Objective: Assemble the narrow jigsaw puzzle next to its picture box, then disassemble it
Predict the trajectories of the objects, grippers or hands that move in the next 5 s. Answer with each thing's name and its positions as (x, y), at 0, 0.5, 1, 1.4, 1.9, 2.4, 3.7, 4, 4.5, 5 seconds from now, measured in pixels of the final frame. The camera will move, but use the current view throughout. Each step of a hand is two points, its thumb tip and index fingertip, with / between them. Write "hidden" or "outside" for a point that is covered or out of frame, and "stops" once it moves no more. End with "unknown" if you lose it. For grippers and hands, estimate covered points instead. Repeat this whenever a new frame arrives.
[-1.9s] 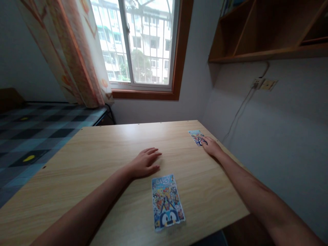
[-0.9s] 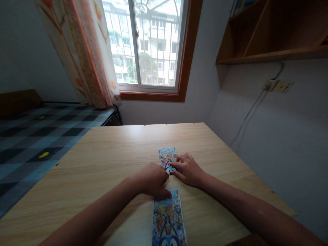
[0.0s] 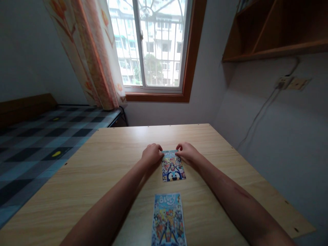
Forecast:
left hand: (162, 154)/(162, 153) (163, 154)/(165, 153) (161, 150)/(163, 148) (165, 152)/(166, 153) (162, 148)/(162, 150) (158, 148)/(158, 149) (171, 150)/(171, 150) (163, 146)/(163, 147) (155, 146)/(154, 148) (162, 154)/(162, 157)
right hand: (176, 154)/(176, 151) (175, 154)/(173, 150) (174, 154)/(172, 152) (175, 154)/(173, 153) (175, 150)/(173, 150) (175, 150)/(172, 149) (170, 145)/(170, 145) (172, 144)/(171, 144) (169, 145)/(167, 143) (175, 156)/(174, 155)

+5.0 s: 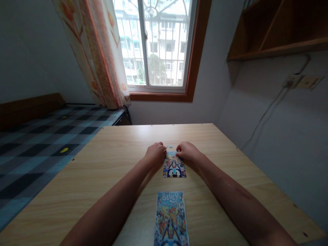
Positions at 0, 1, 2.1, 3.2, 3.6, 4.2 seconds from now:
left hand: (165, 152)/(165, 155) (162, 150)/(164, 150) (167, 153)/(170, 153) (169, 154)/(168, 153) stops

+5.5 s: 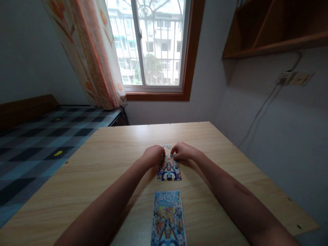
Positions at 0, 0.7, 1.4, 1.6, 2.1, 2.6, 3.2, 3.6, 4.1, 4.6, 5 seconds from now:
left hand: (161, 158)/(164, 159) (160, 153)/(162, 153) (158, 157)/(162, 157) (159, 159)/(161, 160) (159, 153)/(160, 153) (163, 158)/(167, 158) (162, 158)/(166, 158) (161, 158)/(165, 158) (161, 158)/(165, 158) (159, 156)/(162, 157) (161, 152)/(163, 152)
right hand: (175, 159)/(170, 155) (174, 155)/(171, 155) (176, 149)/(169, 142) (176, 144)/(172, 140) (174, 164)/(168, 158) (175, 161)/(168, 159) (173, 160)/(169, 159) (172, 159)/(168, 159) (171, 159)/(168, 159) (171, 159)/(169, 158) (170, 156)/(168, 157)

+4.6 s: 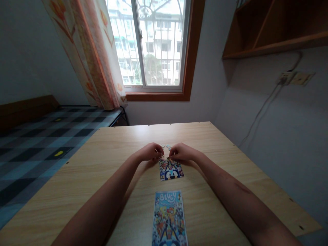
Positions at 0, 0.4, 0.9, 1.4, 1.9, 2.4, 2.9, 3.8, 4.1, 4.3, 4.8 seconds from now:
left hand: (160, 156)/(163, 157) (162, 152)/(163, 152) (163, 160)/(164, 162) (166, 154)/(164, 157) (163, 146)/(162, 148) (156, 148)/(156, 150) (160, 149)/(160, 149) (156, 147)/(159, 146) (155, 145)/(158, 144) (156, 145)/(159, 143) (156, 142)/(157, 142)
right hand: (172, 159)/(169, 158) (171, 157)/(168, 157) (171, 156)/(169, 156) (174, 147)/(171, 146) (180, 158)/(173, 156) (177, 151)/(174, 152) (177, 152)/(174, 151) (179, 153)/(174, 152) (179, 155)/(173, 154) (179, 156)/(173, 154) (178, 156)/(176, 155)

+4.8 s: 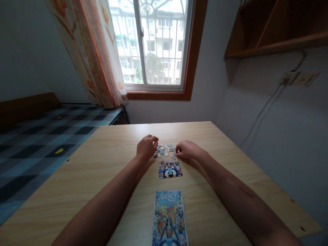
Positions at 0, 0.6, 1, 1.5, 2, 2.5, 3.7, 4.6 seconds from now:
left hand: (157, 140)/(158, 141) (157, 141)/(159, 142) (157, 142)/(158, 143) (157, 143)/(159, 144) (158, 145)/(160, 146) (163, 154)/(162, 157) (163, 161)/(163, 161) (162, 154)/(163, 154)
right hand: (179, 156)/(177, 154) (178, 153)/(176, 151) (178, 149)/(174, 149) (176, 145)/(172, 140) (176, 149)/(173, 146) (177, 150)/(179, 150) (172, 157)/(170, 154) (174, 151)/(173, 151)

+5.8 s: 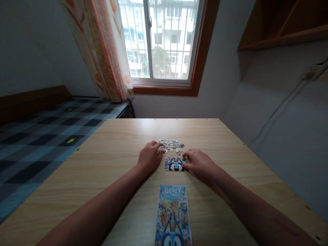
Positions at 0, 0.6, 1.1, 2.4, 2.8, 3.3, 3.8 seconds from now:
left hand: (163, 151)/(164, 150) (173, 165)/(169, 163) (169, 160)/(172, 161) (169, 161)/(174, 162) (170, 160)/(171, 163) (170, 158)/(172, 160) (170, 158)/(173, 159)
right hand: (183, 166)/(183, 160) (184, 166)/(183, 161) (181, 161)/(176, 162) (183, 155)/(183, 154) (188, 159)/(185, 157) (186, 154)/(186, 154) (183, 155)/(182, 155)

